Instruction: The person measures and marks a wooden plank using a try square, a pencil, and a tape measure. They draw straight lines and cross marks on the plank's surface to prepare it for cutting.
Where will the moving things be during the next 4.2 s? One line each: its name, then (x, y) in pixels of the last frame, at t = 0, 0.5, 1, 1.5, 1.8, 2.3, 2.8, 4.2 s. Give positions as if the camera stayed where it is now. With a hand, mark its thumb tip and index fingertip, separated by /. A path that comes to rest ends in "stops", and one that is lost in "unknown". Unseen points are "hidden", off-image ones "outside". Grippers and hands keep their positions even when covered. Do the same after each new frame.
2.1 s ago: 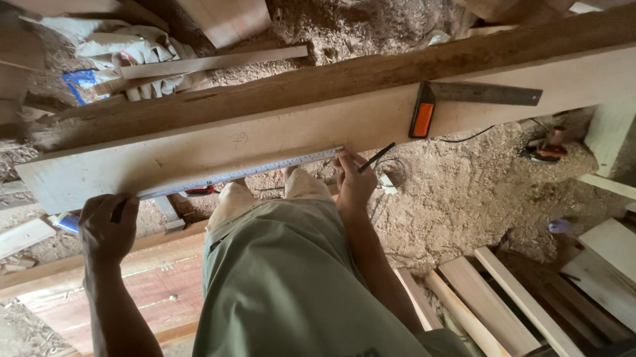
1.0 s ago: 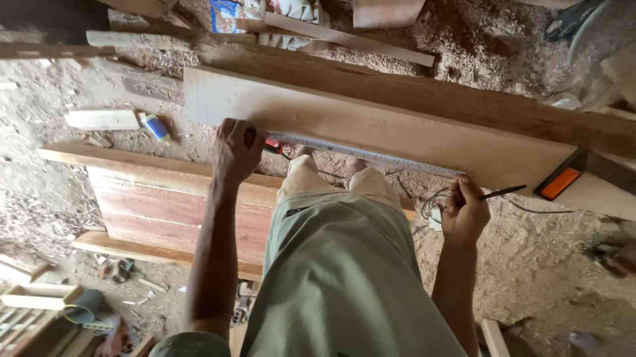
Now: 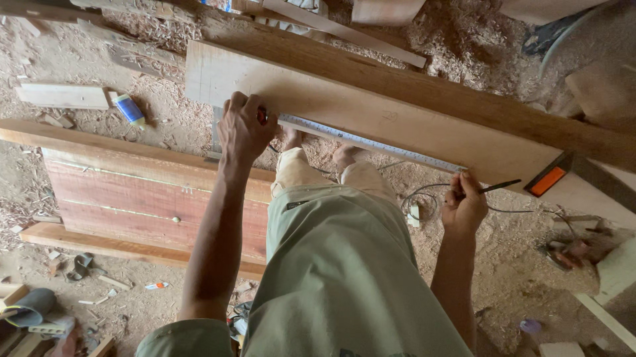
black pencil: (494, 187) (494, 184) (493, 181) (493, 179) (491, 179) (487, 179) (488, 181) (486, 171)
right hand: (466, 175)/(467, 173) (465, 173)/(466, 171) (465, 170)/(464, 167) (466, 167)/(466, 166) (463, 169)/(465, 167) (461, 170)/(463, 168) (462, 172)/(463, 169) (463, 167)/(477, 156)

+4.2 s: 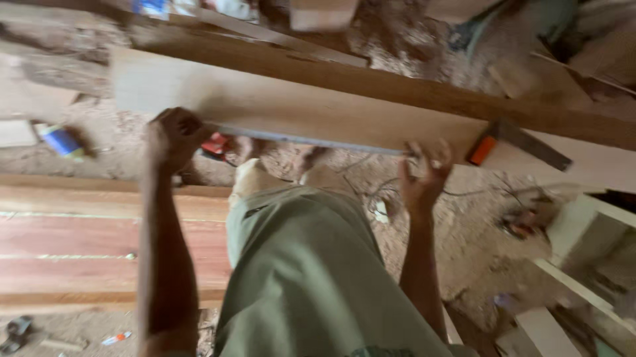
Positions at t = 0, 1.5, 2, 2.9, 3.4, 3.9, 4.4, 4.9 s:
red and black tape measure: (300, 140) (313, 130) (314, 132) (307, 153) stops
black pencil: (425, 162) (420, 144) (421, 142) (417, 155) (419, 154) (420, 154) (423, 152) (415, 160)
left hand: (212, 128)/(197, 126) (226, 122)/(220, 120) (226, 125)/(218, 123) (200, 134)/(195, 132) (198, 135)/(189, 134) (199, 128)/(188, 123) (207, 125)/(192, 119) (208, 127)/(192, 120)
right hand: (406, 161)/(415, 149) (407, 140)/(414, 144) (407, 139)/(417, 142) (412, 163)/(427, 160) (412, 164)/(425, 165) (415, 165)/(425, 165) (416, 161)/(427, 164) (410, 166)/(422, 170)

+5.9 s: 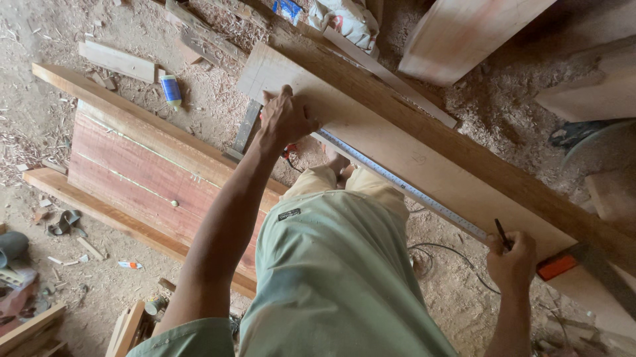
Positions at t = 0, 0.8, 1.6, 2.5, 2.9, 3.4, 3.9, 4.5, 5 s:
red and black tape measure: (397, 180) (396, 180) (394, 177) (397, 172) (404, 176) (398, 183) (396, 192) (420, 188) (438, 185)
black pencil: (503, 235) (505, 234) (507, 232) (507, 224) (515, 222) (496, 209) (438, 222) (498, 230) (517, 221)
left hand: (318, 125)/(303, 115) (317, 125)/(300, 118) (317, 125)/(304, 114) (314, 116)/(306, 108) (322, 133)/(311, 128) (345, 166)/(328, 157) (375, 186)/(363, 172) (370, 154)/(360, 149) (389, 157)/(380, 151)
right hand: (491, 235)/(505, 242) (493, 234)/(505, 239) (492, 233)/(505, 237) (492, 225)/(505, 230) (499, 221)/(509, 228) (484, 212)/(490, 208) (436, 219)/(438, 217) (492, 229)/(488, 229) (505, 221)/(512, 222)

